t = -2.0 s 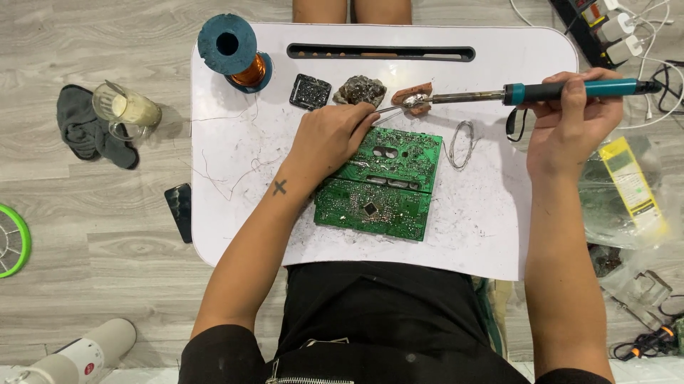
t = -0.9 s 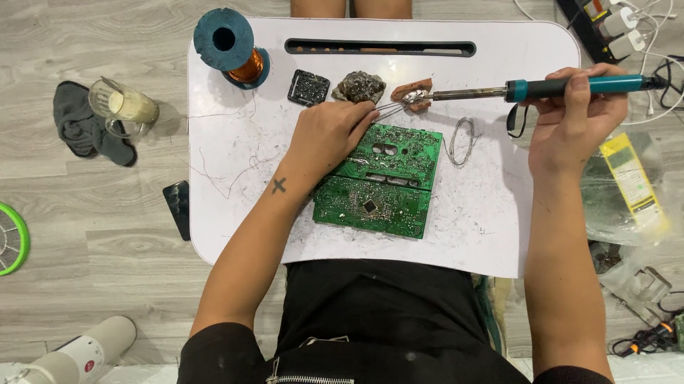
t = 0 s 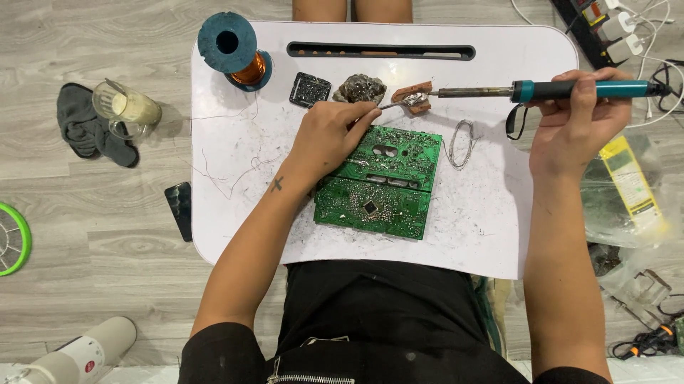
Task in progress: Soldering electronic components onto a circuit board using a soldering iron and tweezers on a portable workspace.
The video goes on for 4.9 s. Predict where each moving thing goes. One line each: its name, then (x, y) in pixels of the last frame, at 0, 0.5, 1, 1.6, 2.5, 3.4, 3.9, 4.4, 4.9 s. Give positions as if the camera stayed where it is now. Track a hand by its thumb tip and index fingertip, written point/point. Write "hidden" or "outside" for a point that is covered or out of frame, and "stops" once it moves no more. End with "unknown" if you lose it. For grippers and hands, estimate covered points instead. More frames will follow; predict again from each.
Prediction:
teal soldering iron: (532, 92) (550, 83) (550, 84) (548, 84) (545, 85) (538, 86) (538, 90) (558, 77) (562, 75)
metal tweezers: (382, 108) (382, 110) (381, 114) (380, 113) (387, 137) (396, 152) (393, 143) (310, 85) (269, 134)
left hand: (376, 114)/(376, 107) (373, 113)/(376, 126) (369, 113)/(373, 131) (367, 112)/(370, 128) (390, 138)/(390, 134) (393, 147)/(392, 149) (389, 144)/(391, 139) (291, 95)/(300, 78) (259, 139)/(262, 130)
right hand: (584, 80)/(601, 76) (605, 80)/(615, 75) (605, 81)/(614, 75) (605, 80)/(616, 74) (602, 80)/(607, 76) (594, 76)/(604, 70) (593, 82)/(605, 76) (608, 80)/(592, 77) (616, 89)/(593, 72)

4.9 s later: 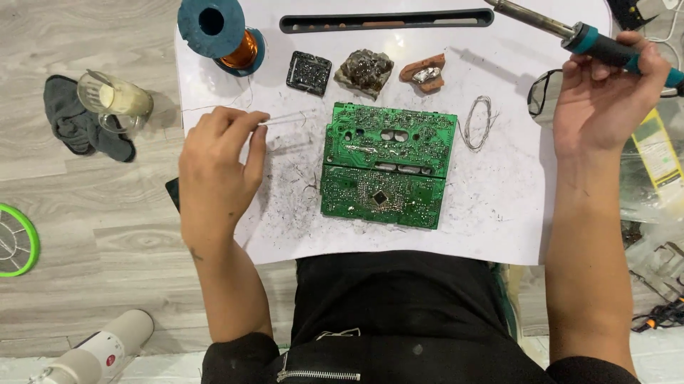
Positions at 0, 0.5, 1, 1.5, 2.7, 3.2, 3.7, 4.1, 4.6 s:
teal soldering iron: (590, 43) (591, 50) (588, 45) (583, 49) (578, 53) (567, 54) (581, 56) (576, 59) (596, 45)
metal tweezers: (274, 122) (290, 128) stops
left hand: (262, 128)/(264, 117) (282, 135)/(284, 125) (283, 133)/(282, 117) (236, 188)/(224, 145) (206, 93)/(200, 71) (226, 101)/(220, 79) unknown
right hand: (653, 55)/(626, 37) (654, 59)/(628, 43) (650, 54)/(623, 35) (639, 57)/(616, 42) (637, 60)/(613, 48) (623, 58)/(603, 45) (641, 62)/(618, 47) (635, 65)/(610, 52) (669, 73)/(623, 42)

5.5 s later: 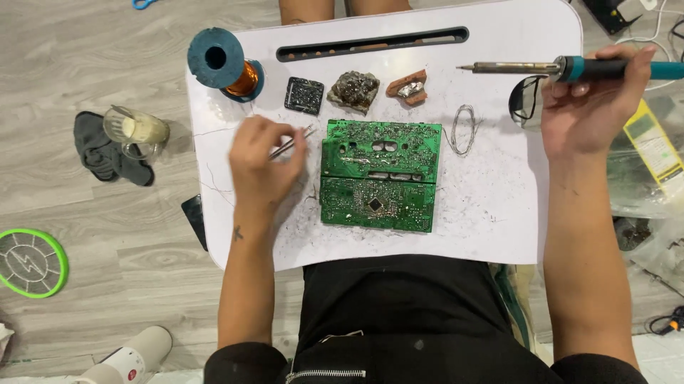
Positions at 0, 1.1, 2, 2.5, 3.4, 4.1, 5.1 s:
teal soldering iron: (579, 69) (557, 56) (562, 67) (564, 67) (569, 48) (572, 29) (599, 35)
green circuit board: (381, 176) (381, 176) (381, 176) (381, 176) (381, 176) (378, 170) (378, 197)
thin copper wire strand: (221, 129) (209, 135) (214, 154) (232, 159) (239, 124) stops
left hand: (299, 131)/(294, 136) (187, 147)/(186, 140) (117, 180)/(117, 169) (192, 179)/(208, 178) (329, 205)/(323, 193) (348, 216)/(335, 210) (335, 221)/(333, 231)
right hand: (657, 60)/(609, 63) (629, 34)/(585, 43) (630, 60)/(585, 61) (625, 62)/(587, 62) (645, 31)/(597, 41) (653, 6)/(600, 14) (678, 17)/(629, 27)

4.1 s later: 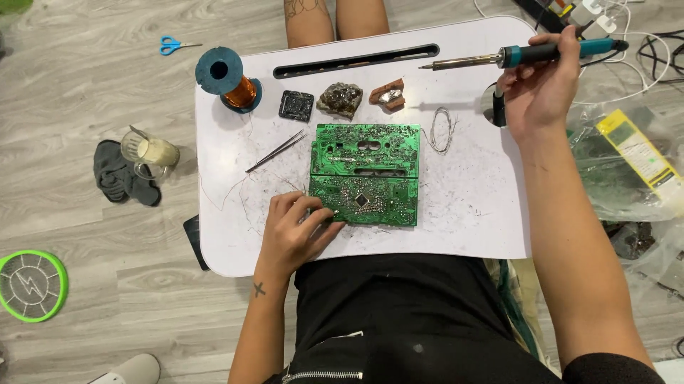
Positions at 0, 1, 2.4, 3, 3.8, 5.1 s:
teal soldering iron: (519, 55) (541, 59) (546, 69) (527, 98) (480, 131) (471, 132)
green circuit board: (364, 175) (359, 190) (384, 217) (374, 192) (372, 183) (372, 183)
left hand: (340, 219)/(328, 213) (324, 216)/(322, 222) (362, 268)/(358, 268) (350, 239)/(350, 234) (262, 224)/(278, 186) (275, 224)/(290, 218)
right hand: (578, 35)/(541, 44) (598, 43)/(563, 52) (604, 59)/(568, 61) (585, 79)/(551, 86) (472, 131)/(475, 121) (463, 131)/(468, 122)

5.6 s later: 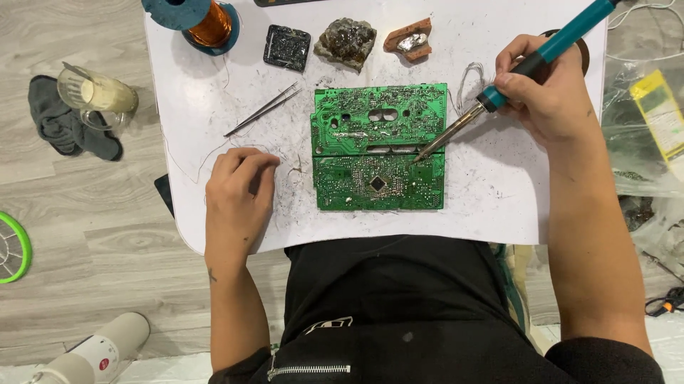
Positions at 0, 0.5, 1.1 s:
metal tweezers: (262, 111) (267, 107) (245, 79)
left hand: (272, 169)/(277, 162) (270, 114)/(265, 103) (245, 87)/(243, 82)

